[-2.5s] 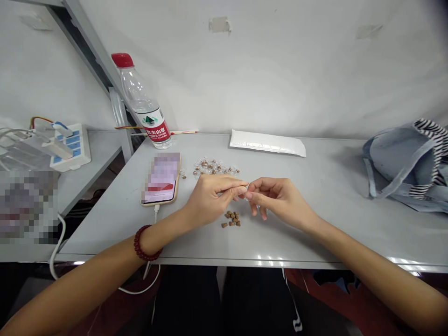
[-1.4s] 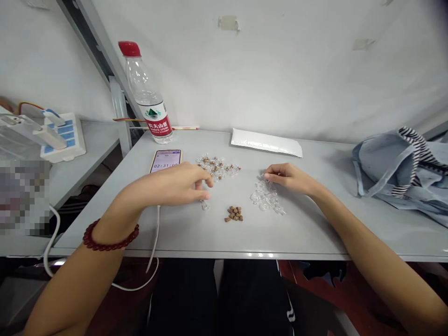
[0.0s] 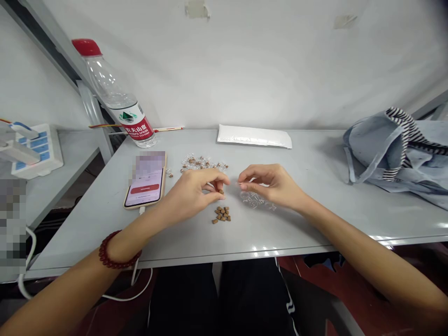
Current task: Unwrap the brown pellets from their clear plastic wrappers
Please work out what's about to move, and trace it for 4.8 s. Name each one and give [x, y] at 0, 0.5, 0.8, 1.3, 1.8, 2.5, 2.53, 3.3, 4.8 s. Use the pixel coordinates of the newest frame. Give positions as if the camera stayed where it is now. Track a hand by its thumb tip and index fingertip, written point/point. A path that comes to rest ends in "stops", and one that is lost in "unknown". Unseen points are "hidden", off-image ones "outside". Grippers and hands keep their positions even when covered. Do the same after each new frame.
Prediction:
brown pellet: [221, 189] [224, 200] hidden hidden hidden hidden hidden hidden hidden
brown pellet: hidden hidden hidden [209, 176] [215, 180] [220, 190] [219, 192] [214, 205] hidden
clear plastic wrapper: [239, 184] [245, 172] [244, 175] hidden hidden hidden hidden hidden hidden
clear plastic wrapper: hidden hidden hidden [209, 176] [218, 178] [243, 171] [245, 170] [241, 179] hidden
left hand: [224, 195]/[230, 190] [213, 197]/[232, 201] [209, 184]/[221, 185] [209, 176]/[211, 176] [216, 182]/[215, 183] [221, 191]/[216, 200] [220, 192]/[214, 202] [218, 201]/[215, 213] [225, 178]/[217, 193]
right hand: [242, 185]/[238, 185] [247, 170]/[245, 173] [246, 174]/[244, 178] [247, 169]/[242, 172] [240, 177]/[235, 174] [245, 172]/[241, 177] [247, 169]/[243, 175] [248, 172]/[239, 181] [224, 180]/[220, 181]

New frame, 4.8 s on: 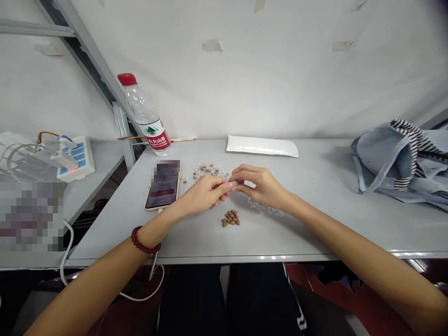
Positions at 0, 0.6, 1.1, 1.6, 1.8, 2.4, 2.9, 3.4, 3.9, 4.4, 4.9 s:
brown pellet: [232, 184] [223, 202] [222, 216] hidden hidden hidden hidden hidden hidden hidden hidden
brown pellet: hidden [231, 181] [231, 181] [230, 185] [232, 183] [229, 188] [226, 213] [226, 213] hidden hidden hidden
brown pellet: hidden hidden hidden hidden hidden hidden [227, 175] [227, 175] [224, 179] [227, 182] [231, 187]
clear plastic wrapper: [233, 184] [249, 163] [246, 178] hidden hidden hidden hidden hidden hidden hidden hidden
clear plastic wrapper: hidden [231, 181] [231, 181] [230, 185] [232, 183] [230, 188] [245, 179] hidden hidden hidden hidden
clear plastic wrapper: hidden hidden hidden hidden hidden hidden [227, 175] [227, 175] [224, 179] [228, 182] [233, 187]
left hand: [234, 184]/[227, 198] [228, 203]/[219, 212] [219, 217]/[223, 218] [220, 209]/[226, 212] [224, 202]/[228, 202] [231, 192]/[226, 200] [225, 218]/[228, 212] [224, 214]/[227, 217] [225, 211]/[225, 217] [228, 188]/[227, 188] [230, 192]/[227, 189]
right hand: [233, 186]/[229, 187] [251, 169]/[249, 169] [247, 179]/[247, 183] [236, 188]/[229, 188] [237, 185]/[229, 185] [232, 193]/[227, 194] [246, 178]/[246, 182] [238, 191]/[233, 183] [228, 182]/[222, 183] [231, 182]/[225, 181] [237, 189]/[226, 184]

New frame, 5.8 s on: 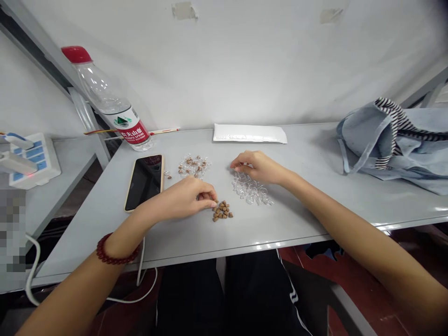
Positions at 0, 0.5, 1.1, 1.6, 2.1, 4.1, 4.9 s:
brown pellet: [169, 176] [169, 176] [177, 170] [167, 171] [172, 173] hidden hidden
left hand: [215, 203]/[215, 206] [217, 206]/[220, 206] [174, 173]/[178, 172] [164, 174]/[170, 172] [170, 174]/[172, 174] unknown
right hand: [238, 168]/[231, 171] [238, 168]/[230, 172] [234, 178]/[227, 178] [229, 187]/[220, 175] [229, 188]/[221, 175] [233, 166]/[230, 168] [234, 174]/[230, 175]

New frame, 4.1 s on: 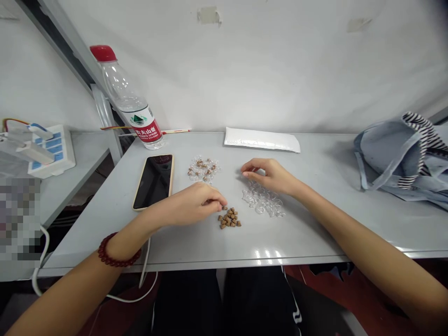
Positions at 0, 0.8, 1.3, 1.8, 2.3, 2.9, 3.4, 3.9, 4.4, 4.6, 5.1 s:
brown pellet: [200, 186] [200, 186] [205, 184] [215, 185] [232, 188] [224, 204] hidden hidden hidden hidden hidden
brown pellet: hidden hidden hidden hidden hidden hidden [206, 183] [209, 185] [232, 191] [230, 193] [222, 212]
clear plastic wrapper: hidden [201, 187] [206, 184] [217, 185] [235, 188] [240, 180] hidden hidden hidden hidden hidden
clear plastic wrapper: hidden hidden hidden hidden hidden hidden [206, 183] [210, 185] [234, 191] [233, 192] [239, 174]
right hand: [245, 172]/[241, 174] [246, 181]/[241, 181] [249, 169]/[246, 177] [243, 176]/[240, 179] [238, 189]/[229, 189] [244, 178]/[237, 184] [246, 173]/[239, 179] [241, 177]/[236, 176] [234, 190]/[230, 192] [236, 195]/[231, 195] [242, 175]/[239, 178]

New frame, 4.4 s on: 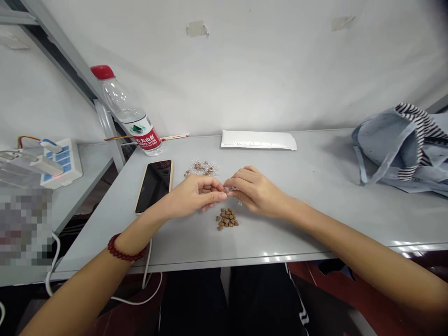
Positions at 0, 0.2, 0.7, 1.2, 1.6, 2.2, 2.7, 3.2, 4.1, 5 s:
brown pellet: [227, 191] [226, 194] [220, 212] [219, 209] [213, 218] [213, 218] [208, 219] hidden hidden hidden
brown pellet: hidden hidden hidden hidden hidden [223, 174] [223, 174] [223, 174] [228, 174] [229, 182]
clear plastic wrapper: [229, 191] [227, 193] [233, 175] [236, 177] hidden hidden hidden hidden hidden hidden
clear plastic wrapper: hidden hidden hidden hidden hidden [223, 174] [223, 174] [223, 174] [227, 174] [229, 183]
left hand: [228, 195]/[224, 199] [228, 198]/[221, 206] [222, 210]/[219, 219] [222, 200]/[225, 207] [205, 171]/[206, 175] [213, 177]/[213, 170] [210, 220]/[210, 225] unknown
right hand: [229, 191]/[226, 193] [230, 195]/[227, 195] [237, 176]/[235, 179] [245, 176]/[239, 183] [248, 178]/[236, 183] [248, 179]/[232, 181] [245, 181]/[232, 183] [249, 174]/[237, 176] [239, 179]/[231, 179] [236, 181]/[237, 187]

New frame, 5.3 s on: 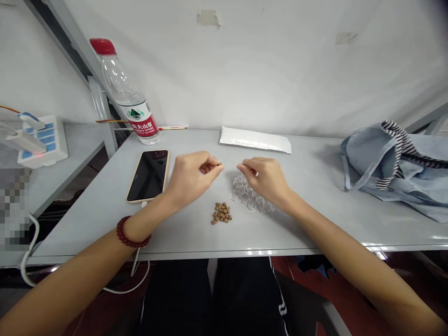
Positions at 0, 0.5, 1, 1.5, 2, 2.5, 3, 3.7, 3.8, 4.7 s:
brown pellet: [221, 166] [213, 205] [213, 205] [213, 205] [213, 205] [213, 205] [213, 205] hidden hidden hidden
brown pellet: hidden hidden hidden [204, 169] [218, 179] [226, 182] [214, 198] [215, 203] [214, 204] hidden
clear plastic wrapper: hidden hidden hidden [205, 169] [222, 179] [228, 182] [234, 170] [234, 171] [234, 171] hidden
left hand: [223, 169]/[219, 173] [210, 210]/[219, 207] [197, 173]/[207, 177] [200, 172]/[207, 170] [217, 181]/[218, 180] [225, 183]/[225, 184] [216, 202]/[215, 203] [212, 205]/[215, 204] [212, 205]/[216, 205] [194, 171]/[198, 170]
right hand: [239, 166]/[242, 177] [239, 173]/[238, 178] [239, 172]/[238, 178] [232, 180]/[231, 179] [227, 182]/[223, 173] [229, 182]/[226, 188] [238, 168]/[234, 173] [238, 172]/[232, 173] [239, 171]/[233, 173] [237, 176]/[235, 180]

